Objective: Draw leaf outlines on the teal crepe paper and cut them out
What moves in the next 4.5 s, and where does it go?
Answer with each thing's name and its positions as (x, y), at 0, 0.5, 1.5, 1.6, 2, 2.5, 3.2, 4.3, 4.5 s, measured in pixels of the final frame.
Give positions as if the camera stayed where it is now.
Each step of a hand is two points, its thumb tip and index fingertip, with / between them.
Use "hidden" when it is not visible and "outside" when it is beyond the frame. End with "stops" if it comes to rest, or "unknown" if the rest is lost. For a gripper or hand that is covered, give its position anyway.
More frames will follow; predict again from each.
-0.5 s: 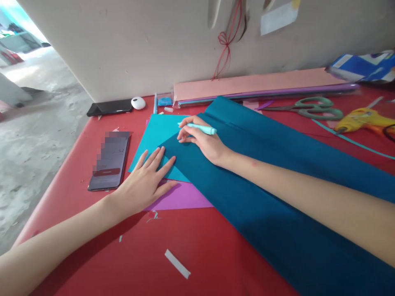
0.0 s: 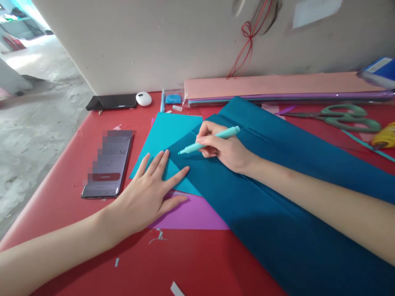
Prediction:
mint green marker pen: (210, 141) (214, 152) (216, 155) (218, 149) (222, 144) (228, 139) (230, 142) (233, 145) (233, 146)
left hand: (189, 199)/(190, 169) (191, 204)/(192, 172) (191, 202)/(198, 177) stops
right hand: (195, 140)/(204, 140) (193, 151)/(208, 156) (197, 152)/(210, 158) (199, 145)/(211, 152) (202, 140)/(215, 147) (209, 133)/(220, 140) (212, 136)/(223, 143) (214, 141)/(225, 146) (214, 140)/(226, 147)

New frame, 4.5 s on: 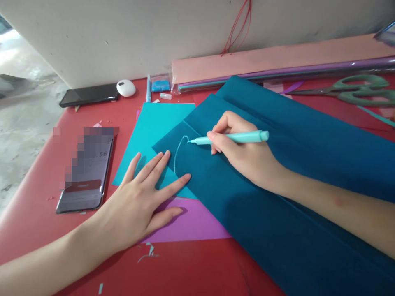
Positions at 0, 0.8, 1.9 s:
mint green marker pen: (230, 138) (234, 141) (244, 141)
right hand: (205, 133)/(221, 141) (210, 137)/(225, 144) (217, 137)/(234, 144)

